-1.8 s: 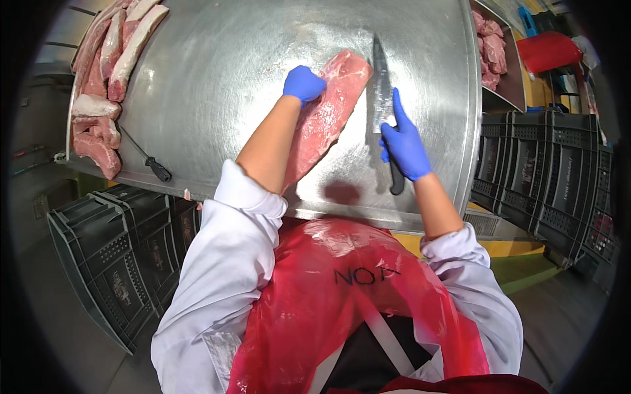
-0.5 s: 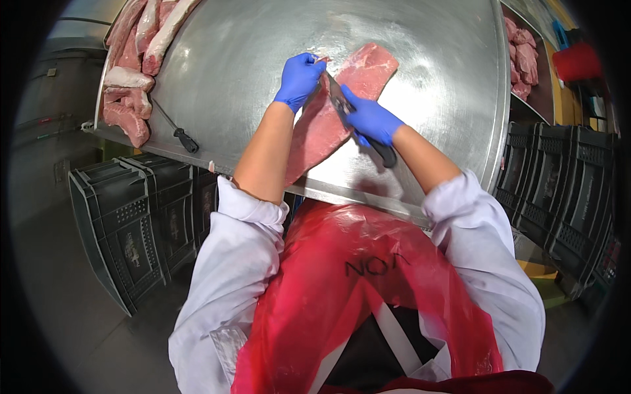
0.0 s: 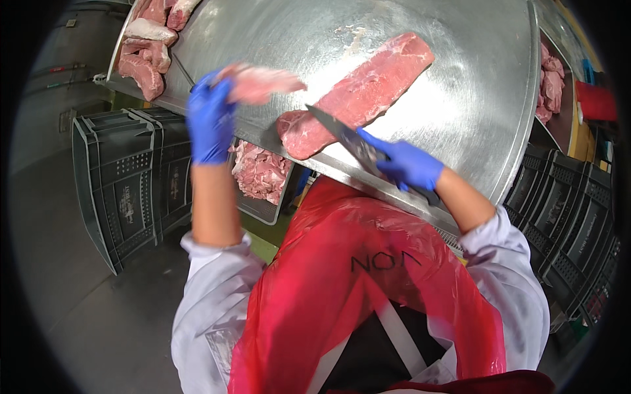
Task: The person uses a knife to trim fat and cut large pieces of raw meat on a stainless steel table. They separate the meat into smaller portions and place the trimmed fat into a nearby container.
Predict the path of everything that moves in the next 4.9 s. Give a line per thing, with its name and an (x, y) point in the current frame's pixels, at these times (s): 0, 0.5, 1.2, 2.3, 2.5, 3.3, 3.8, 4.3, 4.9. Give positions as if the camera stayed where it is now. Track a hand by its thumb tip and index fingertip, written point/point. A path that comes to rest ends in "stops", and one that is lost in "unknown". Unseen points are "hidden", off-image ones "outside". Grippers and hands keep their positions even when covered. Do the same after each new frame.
large black-handled knife: (367, 155) (434, 110) (410, 138) (458, 171) (476, 188) (478, 113) (484, 122) (476, 140) (464, 132)
large pork loin: (357, 97) (357, 95) (371, 86) (365, 76) (419, 79) (413, 92) (416, 94) (414, 99) (404, 94)
left hand: (232, 77)/(235, 72) (343, 133)/(337, 123) (363, 88)/(355, 91) (342, 80)/(357, 81) (393, 129)/(396, 122) (408, 111)/(405, 72) (405, 113)/(407, 79) (403, 114)/(406, 81) (395, 115)/(404, 83)
right hand: (383, 159)/(366, 123) (433, 130)/(446, 97) (411, 141)/(400, 108) (458, 191)/(469, 160) (470, 204)/(487, 181) (474, 121)/(496, 104) (481, 128)/(500, 118) (472, 137)/(492, 131) (457, 143)/(477, 131)

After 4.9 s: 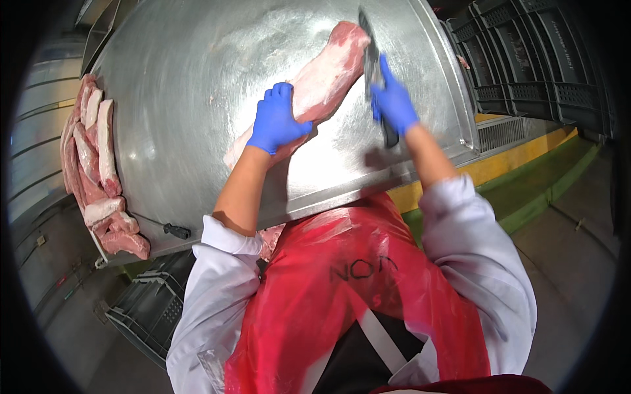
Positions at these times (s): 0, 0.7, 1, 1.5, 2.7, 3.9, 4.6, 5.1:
large black-handled knife: (377, 77) (399, 59) (384, 95) (379, 91) (320, 105) (266, 125) (243, 162) (229, 169)
large pork loin: (304, 97) (294, 97) (288, 104) (307, 98) (283, 105) stops
long strip of fat: hidden hidden (338, 53) (335, 39) (306, 56) (240, 135) (205, 132) (248, 65)
left hand: (309, 124)/(291, 91) (345, 49)/(337, 59) (340, 50)/(335, 58) (336, 28)/(330, 35) outside outside/(275, 4) unknown
right hand: (378, 92)/(388, 63) (399, 77)/(408, 48) (387, 101)/(380, 65) (379, 94)/(367, 64) (324, 115)/(312, 81) (279, 146)/(275, 123) (240, 164)/(239, 150) (242, 196)/(228, 162)

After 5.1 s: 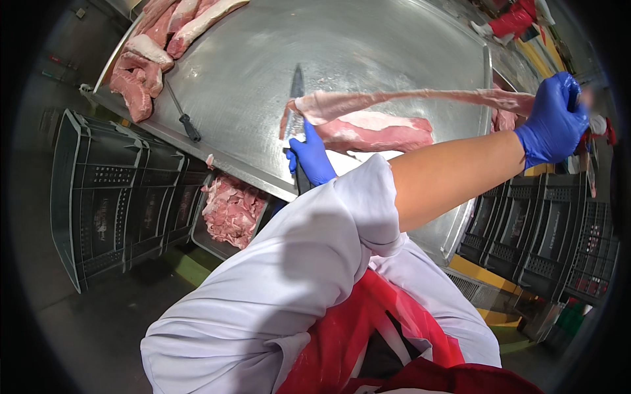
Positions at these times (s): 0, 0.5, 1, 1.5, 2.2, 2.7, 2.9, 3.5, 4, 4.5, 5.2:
large black-handled knife: (298, 128) (402, 241) (443, 222) (444, 192) (437, 213) (418, 212) (413, 218) (385, 206) (402, 204) (435, 217) (464, 273)
long strip of fat: (414, 95) (403, 163) (379, 175) (377, 177) (424, 103) (365, 177) (358, 184) (358, 190) (347, 181) (318, 162) (516, 202)
left hand: (583, 105)/(579, 108) (339, 140)/(337, 136) (422, 193)/(425, 180) (421, 183)/(420, 178) (416, 112)/(422, 107) (381, 185)/(376, 171) (370, 192)/(365, 184) (367, 207)/(360, 206) (326, 186)/(320, 185) (303, 153)/(302, 152) (514, 176)/(515, 167)
right hand: (288, 153)/(298, 124) (412, 256)/(406, 235) (442, 235)/(456, 214) (441, 201)/(456, 183) (436, 228)/(448, 206) (424, 232)/(430, 205) (421, 236)/(425, 210) (396, 228)/(393, 206) (412, 224)/(409, 203) (438, 232)/(435, 216) (465, 287)/(454, 274)

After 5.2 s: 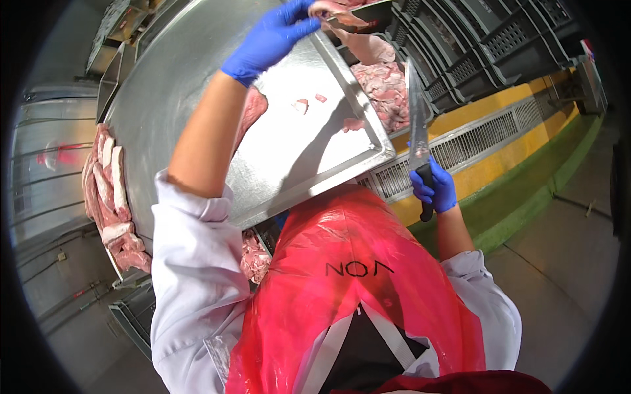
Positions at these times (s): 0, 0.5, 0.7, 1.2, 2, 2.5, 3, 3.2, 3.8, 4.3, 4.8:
large black-handled knife: (419, 143) (443, 159) (390, 127) (215, 151) (285, 157) (223, 156) (219, 171) (224, 174) (199, 192) (215, 200) (253, 95)
small scrap of lean meat: (352, 124) (267, 168) (241, 184) hidden hidden hidden hidden hidden hidden hidden hidden
thin meat trimming: hidden hidden hidden hidden hidden hidden (214, 179) (219, 180) (183, 201) (195, 265) hidden
left hand: (300, 27)/(301, 17) (339, 148)/(338, 144) (253, 188)/(252, 183) (199, 258)/(198, 258) (207, 232)/(203, 234) (216, 171)/(218, 177) (216, 176)/(218, 176) (216, 179)/(217, 178) (188, 193)/(188, 195) (189, 289)/(191, 281) (199, 247)/(191, 243)
right hand: (434, 156)/(411, 154) (451, 170)/(436, 162) (404, 142)/(388, 135) (233, 149)/(209, 141) (298, 146)/(274, 143) (235, 158)/(218, 146) (236, 173)/(217, 162) (239, 177)/(221, 166) (212, 203)/(211, 195) (217, 204)/(210, 184) (259, 103)/(249, 83)

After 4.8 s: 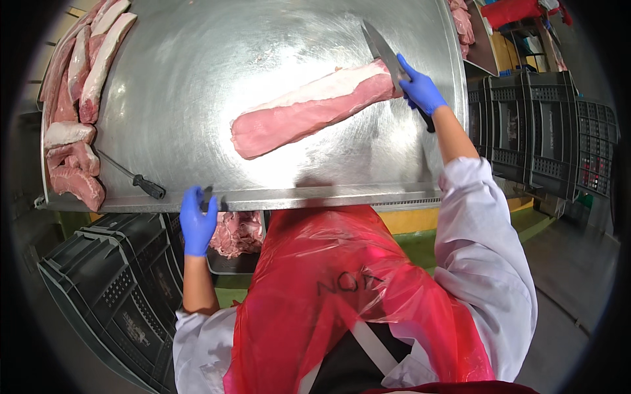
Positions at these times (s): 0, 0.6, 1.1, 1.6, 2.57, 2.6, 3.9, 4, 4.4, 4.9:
large black-handled knife: (399, 74) (396, 109) (432, 96) (405, 112) (377, 119) (381, 129) (337, 143) (336, 163) (324, 166) (277, 160)
large pork loin: (315, 107) (326, 107) (340, 107) (332, 109) (315, 113) stops
long strip of fatty membrane: hidden hidden hidden (349, 63) (336, 62) (334, 63) (318, 76) (311, 80) (294, 96) (225, 129)
left hand: (213, 201)/(200, 191) (300, 140)/(277, 112) (368, 68)/(350, 68) (352, 61)/(345, 68) (343, 40)/(336, 45) (343, 39)/(337, 45) (328, 25)/(331, 29) (314, 21)/(317, 23) (279, 16)/(289, 15) (107, 31)/(113, 25)
right hand: (403, 86)/(400, 60) (397, 120)/(398, 95) (434, 109)/(435, 82) (403, 105)/(387, 88) (377, 117)/(363, 88) (377, 121)/(363, 92) (337, 136)/(332, 103) (343, 160)/(335, 127) (328, 170)/(319, 138) (281, 166)/(274, 141)

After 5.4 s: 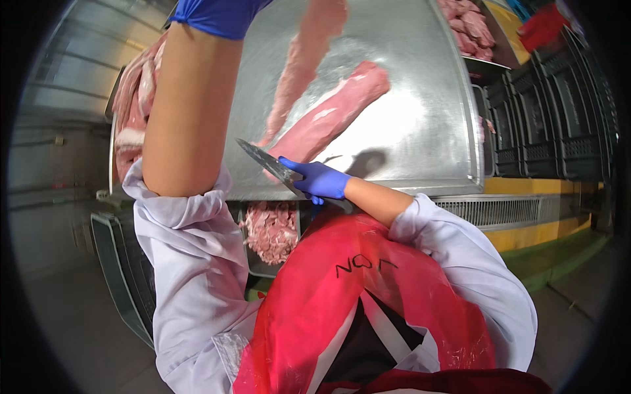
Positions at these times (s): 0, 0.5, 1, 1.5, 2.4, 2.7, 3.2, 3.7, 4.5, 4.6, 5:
large black-handled knife: (291, 177) (430, 138) (390, 94) (383, 123) (372, 159) (364, 104) (336, 116) (321, 139) (287, 181) (327, 136) (350, 149)
large pork loin: (325, 118) (325, 118) (342, 128) (339, 128) (328, 131) (325, 127) (311, 128) stops
thin pink meat strip: hidden hidden hidden hidden (320, 101) (323, 86) (329, 88) (297, 95) (170, 199) (187, 222) hidden
left hand: outside (389, 44)/(383, 42) (355, 101)/(353, 103) (351, 93)/(350, 97) (314, 86)/(315, 92) (329, 92)/(327, 98) (328, 91)/(326, 93) (299, 87)/(302, 87) (145, 213)/(137, 197) (161, 233)/(153, 222) (228, 233)/(221, 229)
right hand: (296, 183)/(284, 157) (428, 149)/(434, 123) (386, 104)/(399, 83) (379, 123)/(377, 104) (375, 172)/(376, 142) (360, 110)/(372, 87) (335, 121)/(339, 99) (320, 133)/(319, 110) (291, 182)/(284, 163) (326, 146)/(323, 125) (351, 157)/(353, 130)

